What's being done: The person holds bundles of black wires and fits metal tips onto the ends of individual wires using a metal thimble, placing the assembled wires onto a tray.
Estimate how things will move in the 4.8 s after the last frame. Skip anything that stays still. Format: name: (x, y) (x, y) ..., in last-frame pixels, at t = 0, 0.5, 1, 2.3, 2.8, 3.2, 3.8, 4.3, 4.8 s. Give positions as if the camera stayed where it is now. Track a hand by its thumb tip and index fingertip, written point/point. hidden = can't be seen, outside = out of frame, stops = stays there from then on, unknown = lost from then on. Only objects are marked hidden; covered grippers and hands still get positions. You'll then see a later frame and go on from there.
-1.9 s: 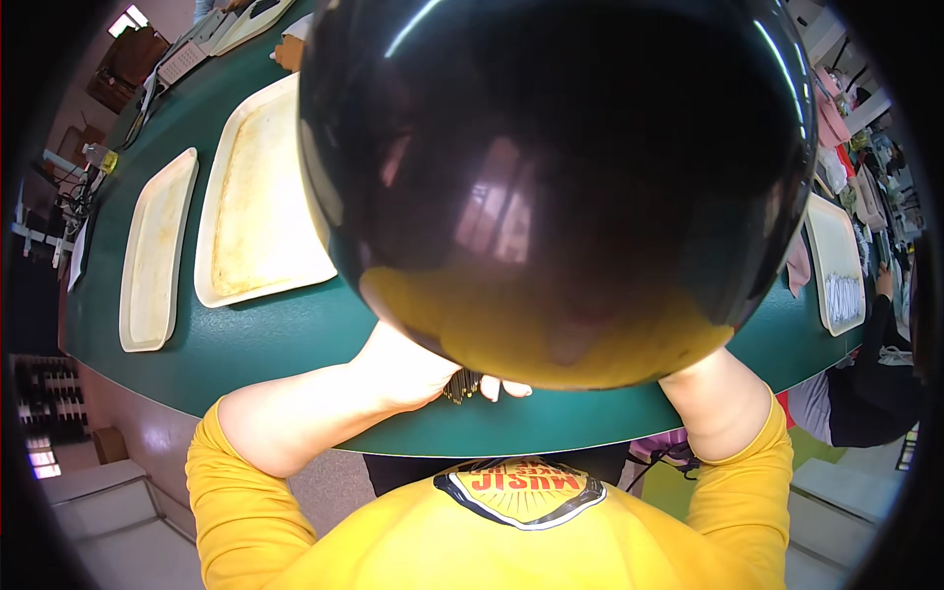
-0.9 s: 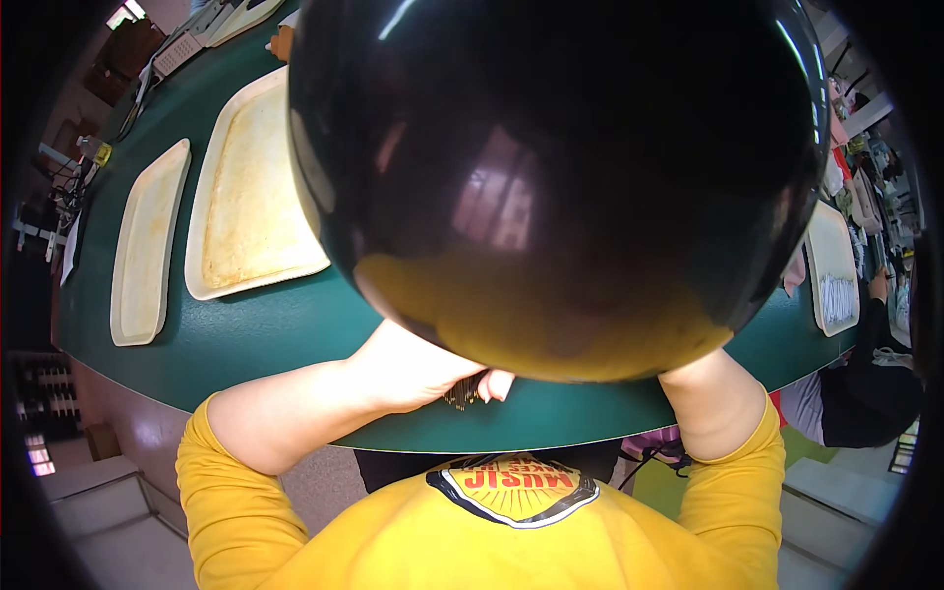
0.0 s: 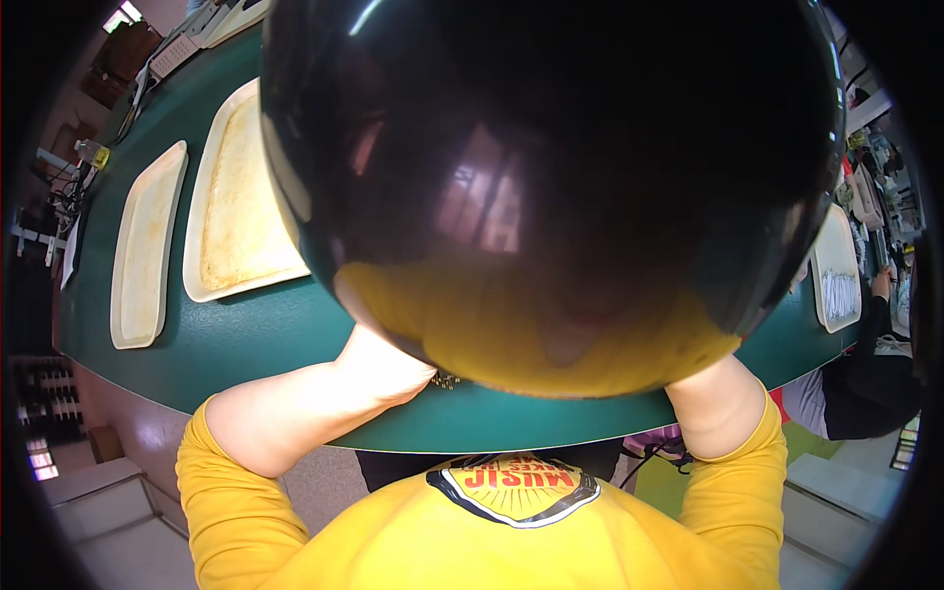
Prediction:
bundle of black wires: (445, 379) (447, 400) (460, 376) (444, 390) (437, 386) (419, 382) (424, 376) (431, 376) (439, 376)
left hand: (503, 324)/(513, 316) (500, 346)/(517, 326) (499, 331)/(517, 301) (500, 345)/(503, 350) (476, 327)/(497, 285) (447, 329)/(499, 282) (468, 304)/(488, 284) (469, 307)/(480, 308) (496, 338)/(505, 316)
right hand: (584, 273)/(598, 276) (582, 274)/(579, 260) (570, 272)/(549, 262) (539, 293)/(518, 279) (556, 296)/(539, 275) (524, 276)/(505, 259) (565, 233)/(572, 274) (530, 282)/(511, 264) (572, 218)/(567, 242)

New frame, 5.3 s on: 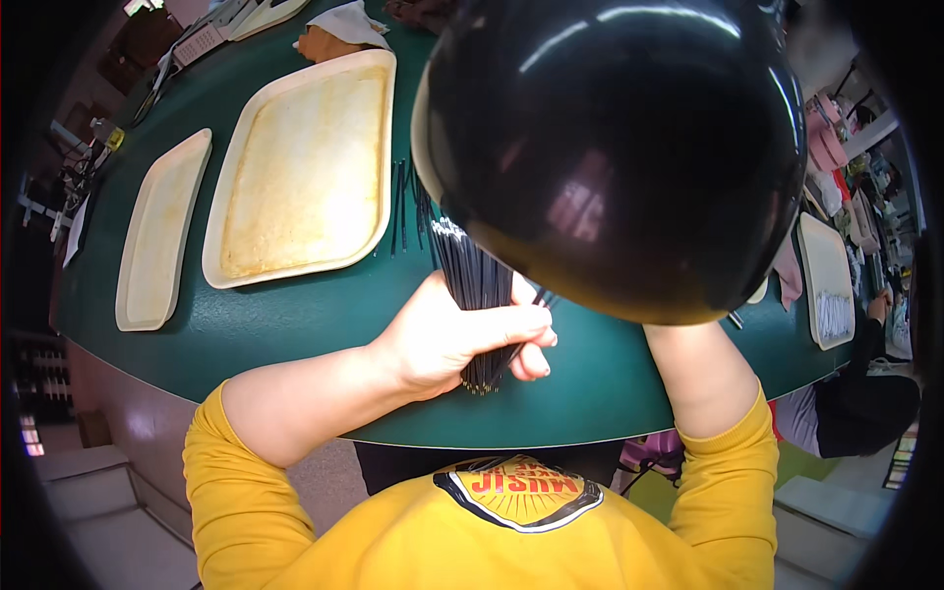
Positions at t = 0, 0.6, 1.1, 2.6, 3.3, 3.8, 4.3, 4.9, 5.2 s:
bundle of black wires: (478, 295) (476, 379) (464, 367) (464, 368) (471, 365) (476, 368) stops
left hand: (540, 315)/(538, 328) (529, 329)/(544, 324) (510, 324)/(517, 301) (499, 313)/(506, 287) (504, 315)/(509, 288) (506, 317)/(509, 290) (499, 315)/(502, 289) (521, 310)/(531, 304) (517, 324)/(523, 314)
right hand: (584, 179)/(585, 178) (566, 280)/(558, 236) (576, 295)/(579, 207) (597, 285)/(594, 287) (594, 282)/(585, 274) (595, 267)/(589, 255) (598, 259)/(586, 263) (596, 268)/(595, 280) (602, 258)/(601, 275)

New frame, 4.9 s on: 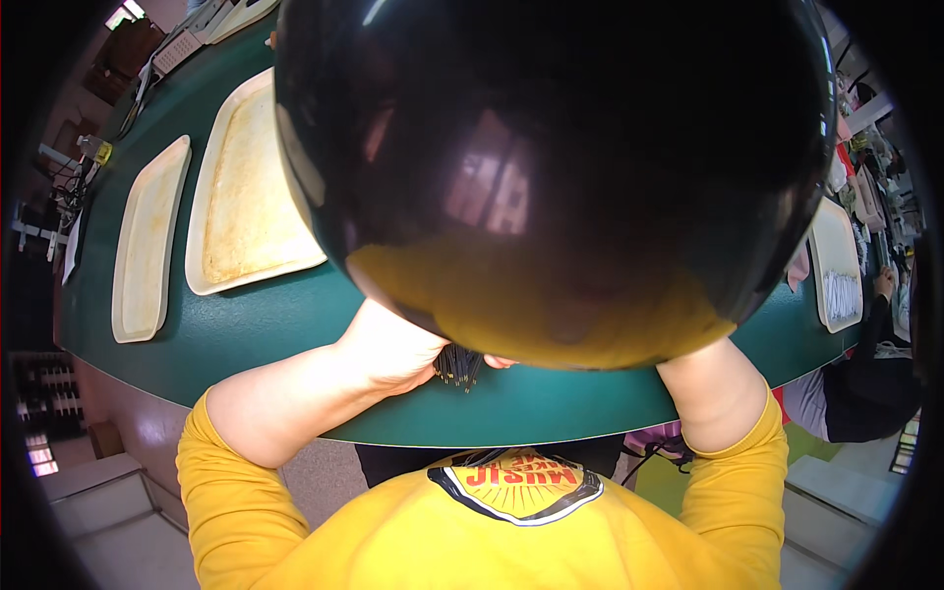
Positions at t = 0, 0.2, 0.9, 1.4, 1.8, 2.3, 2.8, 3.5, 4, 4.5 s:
bundle of black wires: (459, 364) (460, 367) (459, 386) (454, 375) (453, 377) (456, 369) (459, 363) (454, 355) (462, 359) (465, 366)
left hand: (501, 305)/(514, 297) (498, 320)/(505, 308) (516, 341)/(530, 345) (500, 314)/(507, 303) (499, 336)/(521, 305) (492, 316)/(510, 281) (493, 315)/(519, 280) (481, 303)/(503, 287) (506, 304)/(522, 297) (507, 305)/(519, 297)
right hand: (583, 256)/(583, 269) (591, 244)/(591, 263) (553, 289)/(555, 312) (575, 262)/(595, 277) (558, 308)/(547, 290) (589, 262)/(583, 251) (577, 250)/(566, 228) (584, 253)/(569, 237) (547, 267)/(535, 263) (593, 242)/(591, 275)

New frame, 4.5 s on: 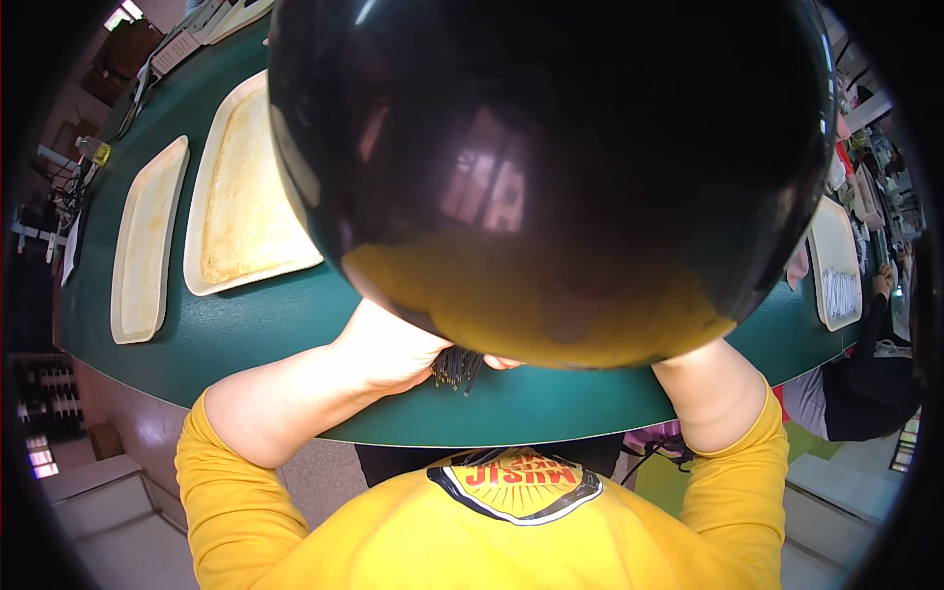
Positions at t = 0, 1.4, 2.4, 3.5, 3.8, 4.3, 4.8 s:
bundle of black wires: (457, 367) (465, 307) (470, 318) (438, 341) (428, 348) (416, 347) (391, 237)
left hand: (500, 304)/(513, 296) (525, 298)/(535, 324) (505, 273)/(527, 265) (498, 296)/(501, 307) (473, 286)/(475, 282) (466, 288)/(465, 295) (429, 259)/(428, 237)
right hand: (589, 238)/(586, 272) (665, 169)/(652, 132) (536, 359)/(531, 357) (575, 237)/(557, 223) (558, 225)/(532, 182) (558, 249)/(534, 213) (528, 211)/(511, 183)

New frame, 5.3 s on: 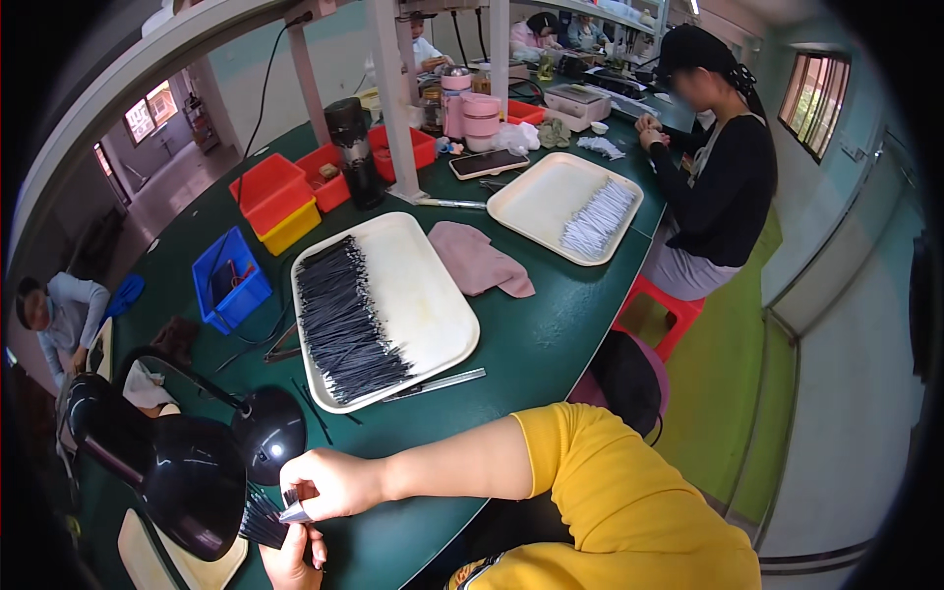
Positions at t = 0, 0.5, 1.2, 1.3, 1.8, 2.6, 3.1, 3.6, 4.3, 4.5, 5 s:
bundle of black wires: (271, 525) (269, 519) (276, 527) (277, 529) (282, 535) (281, 527) (261, 515) (287, 562) (297, 542) (294, 520) (296, 536)
left hand: (293, 522)/(291, 518) (291, 516)/(291, 514) (303, 515)/(316, 524) (306, 514)/(321, 525) (300, 515)/(314, 522) (298, 517)/(298, 517) (284, 508)/(277, 494) (313, 549)/(302, 524) (325, 527)/(336, 524) (313, 508)/(329, 505) (324, 526)/(334, 534)
right hand: (297, 520)/(301, 506) (295, 505)/(293, 491) (307, 502)/(297, 487) (307, 501)/(296, 483) (307, 498)/(287, 478) (278, 450)/(286, 441) (321, 554)/(320, 546) (326, 565)/(268, 547) (311, 476)/(290, 466) (312, 424)/(298, 438) (318, 510)/(297, 488)

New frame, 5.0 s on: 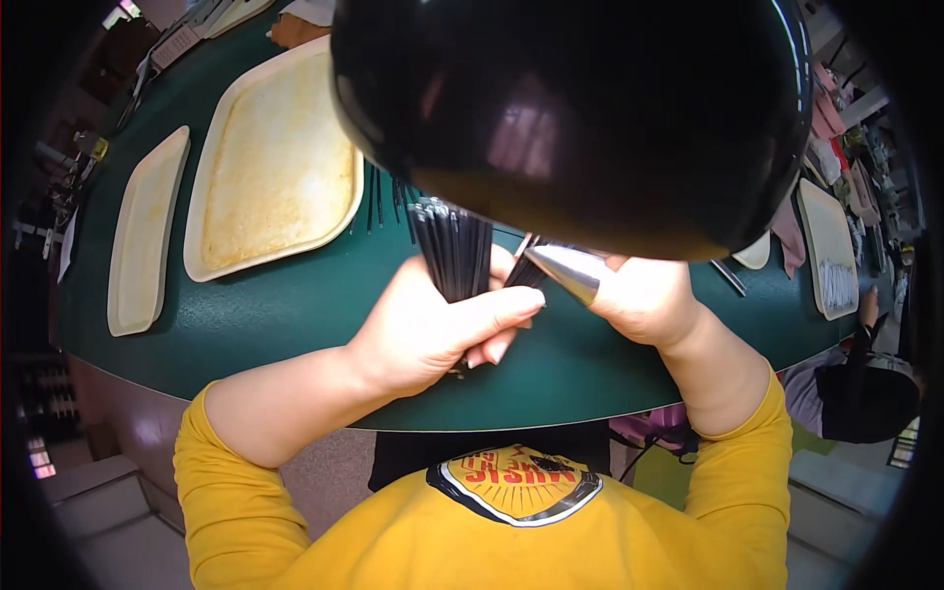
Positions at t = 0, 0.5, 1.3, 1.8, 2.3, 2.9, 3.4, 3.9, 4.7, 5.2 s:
bundle of black wires: (459, 273) (467, 338) (458, 270) (459, 259) (460, 244) (458, 239) (454, 239) (454, 247) (446, 251) (451, 264)
left hand: (530, 294)/(524, 312) (530, 283)/(538, 284) (514, 260)/(512, 290) (529, 269)/(518, 274) (531, 268)/(518, 278) (529, 266)/(517, 275) (529, 266)/(515, 277) (531, 272)/(517, 282) (527, 284)/(514, 292) (530, 300)/(515, 316)
right hand: (553, 269)/(547, 217) (633, 211)/(586, 204) (600, 234)/(597, 218) (582, 260)/(563, 198) (578, 246)/(578, 193) (565, 245)/(549, 203) (565, 248)/(556, 194) (558, 255)/(552, 197) (569, 235)/(558, 197) (593, 224)/(571, 203)

